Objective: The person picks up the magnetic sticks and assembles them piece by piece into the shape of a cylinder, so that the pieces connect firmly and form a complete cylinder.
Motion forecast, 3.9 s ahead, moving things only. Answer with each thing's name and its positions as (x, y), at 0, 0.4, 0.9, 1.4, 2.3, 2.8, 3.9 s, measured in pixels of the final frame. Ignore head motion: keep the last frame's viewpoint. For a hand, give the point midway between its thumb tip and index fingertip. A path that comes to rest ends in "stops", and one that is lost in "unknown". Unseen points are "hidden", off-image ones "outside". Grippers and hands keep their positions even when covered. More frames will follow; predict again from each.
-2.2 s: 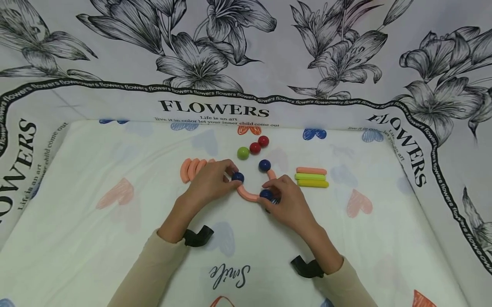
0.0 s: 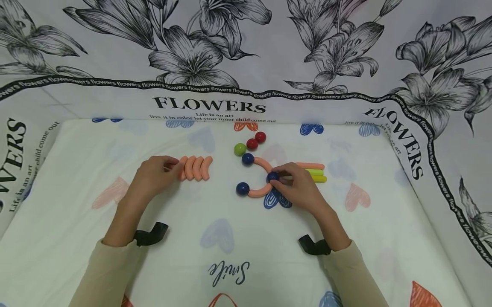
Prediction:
curved orange magnetic stick: (182, 167) (183, 167) (181, 167) (177, 171) (174, 165) (190, 160) (230, 168)
left hand: (175, 164) (176, 165) (173, 166) (172, 167) (169, 160) (186, 154) (227, 164)

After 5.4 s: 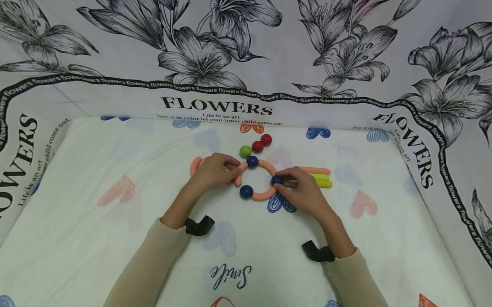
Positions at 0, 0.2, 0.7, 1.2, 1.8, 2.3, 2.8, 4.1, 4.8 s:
left hand: (236, 168) (238, 168) (238, 168) (239, 168) (241, 169) (241, 169) (237, 179) (238, 189) (237, 189)
right hand: (271, 182) (271, 182) (270, 182) (270, 186) (269, 189) (270, 189) (269, 190) (289, 177) (304, 184)

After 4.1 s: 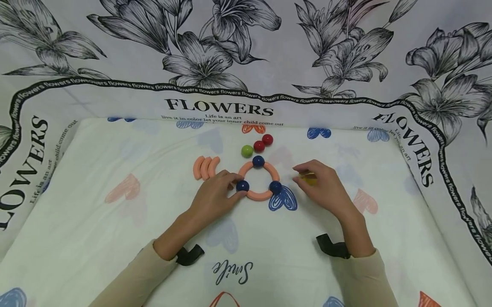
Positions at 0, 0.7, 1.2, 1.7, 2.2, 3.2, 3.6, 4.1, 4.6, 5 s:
straight yellow magnetic stick: (311, 182) (311, 182) (310, 182) (309, 184) (306, 186) (270, 169) (256, 168) (248, 171) (245, 173) (243, 174)
right hand: (290, 176) (304, 183) (307, 185) (307, 186) (303, 187) (264, 173) (251, 173) (241, 174) (239, 175) (237, 177)

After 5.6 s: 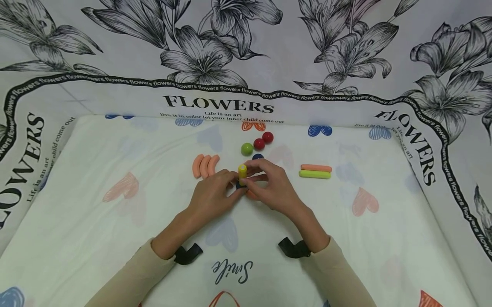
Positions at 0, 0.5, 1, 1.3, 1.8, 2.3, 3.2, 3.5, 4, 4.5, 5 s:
magnetic ring assembly of blue balls and orange arcs: (251, 185) (255, 184) (259, 179) stops
straight lime green magnetic stick: (315, 174) (315, 174) (315, 174) (315, 174) (306, 172) (310, 176) (274, 152) (264, 143) (260, 144) stops
right hand: (237, 177) (244, 175) (273, 160) (295, 165) (305, 172) (307, 176) (273, 152) (261, 141) (258, 143) (256, 144) (255, 146)

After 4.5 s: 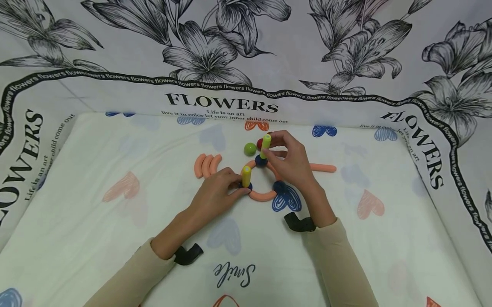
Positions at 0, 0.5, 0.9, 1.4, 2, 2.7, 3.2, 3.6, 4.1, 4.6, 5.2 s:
straight orange magnetic stick: (323, 168) (323, 168) (323, 168) (323, 168) (323, 168) (323, 168) (320, 167) (318, 166) (314, 165) (306, 161) (301, 159)
right hand: (260, 144) (259, 146) (258, 146) (258, 147) (258, 148) (274, 151) (293, 160) (307, 165) (303, 163) (296, 159) (293, 160)

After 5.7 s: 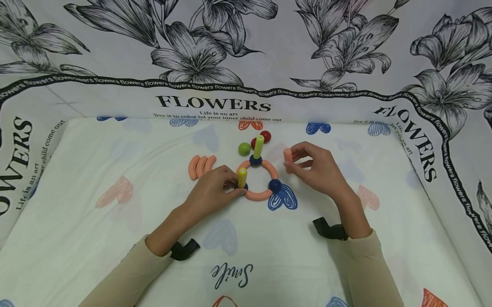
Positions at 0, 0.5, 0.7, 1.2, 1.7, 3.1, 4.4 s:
straight orange magnetic stick: (288, 159) (281, 168) (281, 168) (280, 173) stops
right hand: (282, 160) (275, 167) (276, 168) (274, 174) (274, 176) (269, 180) (283, 169)

